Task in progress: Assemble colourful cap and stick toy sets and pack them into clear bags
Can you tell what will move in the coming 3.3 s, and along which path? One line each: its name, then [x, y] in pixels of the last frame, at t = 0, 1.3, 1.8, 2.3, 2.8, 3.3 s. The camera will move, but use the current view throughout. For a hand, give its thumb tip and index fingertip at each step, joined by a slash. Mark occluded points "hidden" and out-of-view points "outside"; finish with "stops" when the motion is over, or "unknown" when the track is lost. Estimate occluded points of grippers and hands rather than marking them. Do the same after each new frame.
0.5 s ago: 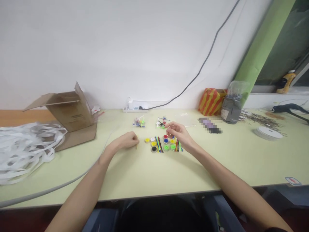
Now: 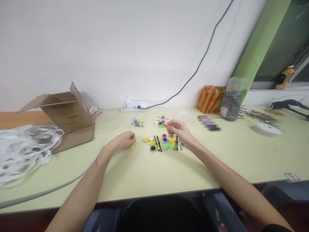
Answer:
yellow plastic stick: [134, 142] [139, 146] [141, 147] [140, 147] [140, 147] [142, 146]
left hand: [134, 141]/[130, 143] [140, 144]/[135, 145] [141, 146]/[136, 146] [140, 148]/[141, 137] [142, 158]/[142, 137] [145, 157]/[144, 137]

